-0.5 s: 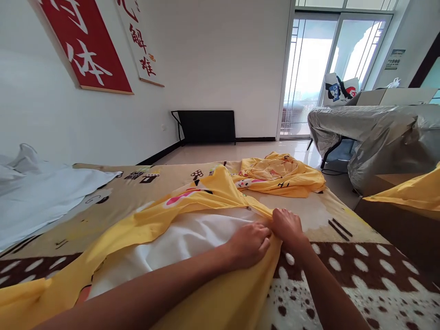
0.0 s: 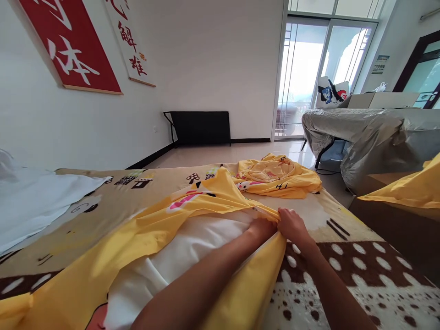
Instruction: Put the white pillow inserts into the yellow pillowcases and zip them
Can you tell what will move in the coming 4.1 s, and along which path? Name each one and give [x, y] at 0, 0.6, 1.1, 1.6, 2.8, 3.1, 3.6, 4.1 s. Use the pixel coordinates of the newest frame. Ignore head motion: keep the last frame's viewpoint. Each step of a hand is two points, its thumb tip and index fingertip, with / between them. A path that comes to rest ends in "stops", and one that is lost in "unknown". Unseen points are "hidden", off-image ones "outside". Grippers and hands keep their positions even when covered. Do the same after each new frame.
white pillow insert: [179, 252] [190, 250] stops
left hand: [276, 230]/[276, 227] [274, 225]/[278, 220] [273, 223]/[277, 222] [269, 227]/[275, 218] [267, 223]/[273, 218] [268, 225]/[277, 219] [266, 223]/[271, 223] [269, 228]/[274, 231]
right hand: [283, 221]/[278, 220] [279, 227]/[275, 218] [279, 222]/[274, 220] [278, 224]/[275, 215] [278, 220]/[274, 216] stops

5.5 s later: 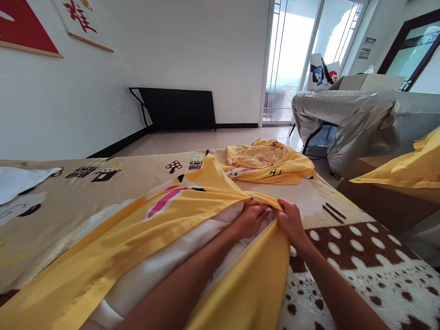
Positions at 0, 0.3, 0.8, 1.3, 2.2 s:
right hand: [275, 208]/[272, 212] [272, 206]/[270, 212] [269, 206]/[268, 211] [269, 207]/[268, 213] [265, 210]/[260, 212]

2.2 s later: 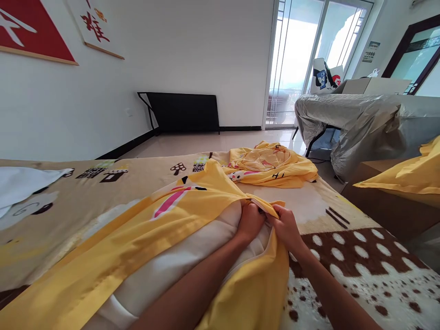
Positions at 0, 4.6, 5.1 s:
yellow cartoon pillowcase: [186, 222] [173, 305] [159, 298]
white pillow insert: [179, 258] [173, 237] [165, 229]
right hand: [267, 213]/[262, 215] outside/[363, 327] [314, 283]/[306, 275]

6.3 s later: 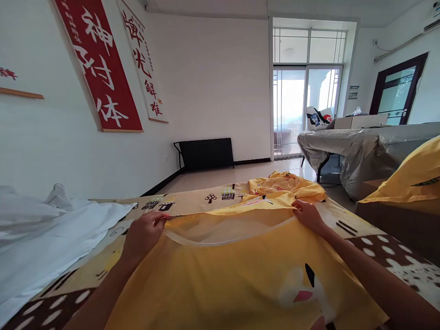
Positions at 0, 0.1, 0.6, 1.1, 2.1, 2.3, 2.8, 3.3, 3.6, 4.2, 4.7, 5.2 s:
yellow cartoon pillowcase: [234, 270] [234, 270] [245, 268] [258, 261] [279, 256] [286, 254] [287, 257] [288, 261] stops
left hand: [164, 220]/[170, 219] [164, 226]/[172, 226] [194, 238]/[202, 234] [254, 247]/[252, 250] [292, 225]/[290, 231] [292, 226]/[291, 231] [293, 222]/[293, 224] [295, 224]/[293, 229] stops
right hand: [295, 211]/[291, 208] [295, 215]/[290, 211] [284, 227]/[276, 214] [277, 229]/[270, 229] [298, 227]/[298, 232] [297, 227]/[298, 232] [295, 219]/[296, 224] [295, 221]/[295, 225] [293, 219]/[295, 223] [293, 222]/[294, 225] [295, 225]/[295, 227] [297, 226]/[297, 227]

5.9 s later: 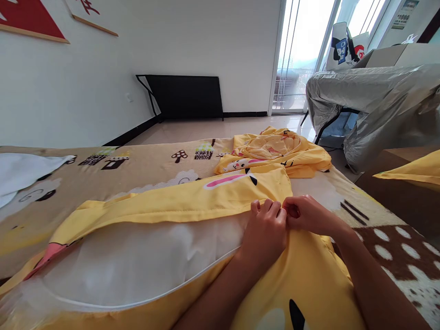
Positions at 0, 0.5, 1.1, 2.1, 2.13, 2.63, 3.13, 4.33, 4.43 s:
yellow cartoon pillowcase: [267, 284] [267, 285] [267, 285] [262, 281] [263, 281] [244, 284] [228, 291] [191, 307] [183, 308]
left hand: [280, 220]/[284, 221] [281, 218]/[285, 220] [281, 218]/[283, 221] [270, 214]/[273, 222] [270, 215]/[273, 223] [265, 217]/[260, 218] [246, 220]/[243, 225] [213, 221]/[211, 226] [216, 224]/[211, 223]
right hand: [290, 220]/[292, 220] [291, 219]/[291, 219] [293, 219]/[293, 219] [278, 216]/[278, 222] [278, 216]/[278, 222] [285, 213]/[285, 221] [286, 215]/[285, 222] [234, 240]/[228, 234] [223, 232]/[219, 232]

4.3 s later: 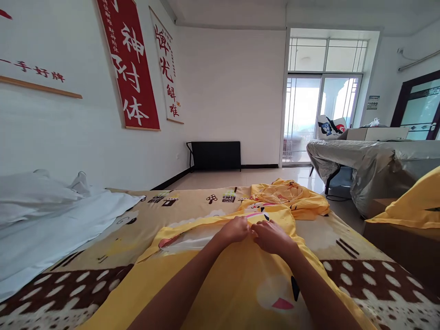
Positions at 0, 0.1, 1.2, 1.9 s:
yellow cartoon pillowcase: [237, 270] [233, 272] [224, 270] [204, 271]
left hand: [248, 227]/[246, 231] [249, 228]/[246, 230] [209, 230]/[205, 235] [200, 233]/[196, 237]
right hand: [258, 236]/[255, 236] [253, 233]/[250, 235] [254, 231]/[251, 236] [211, 240]/[208, 240]

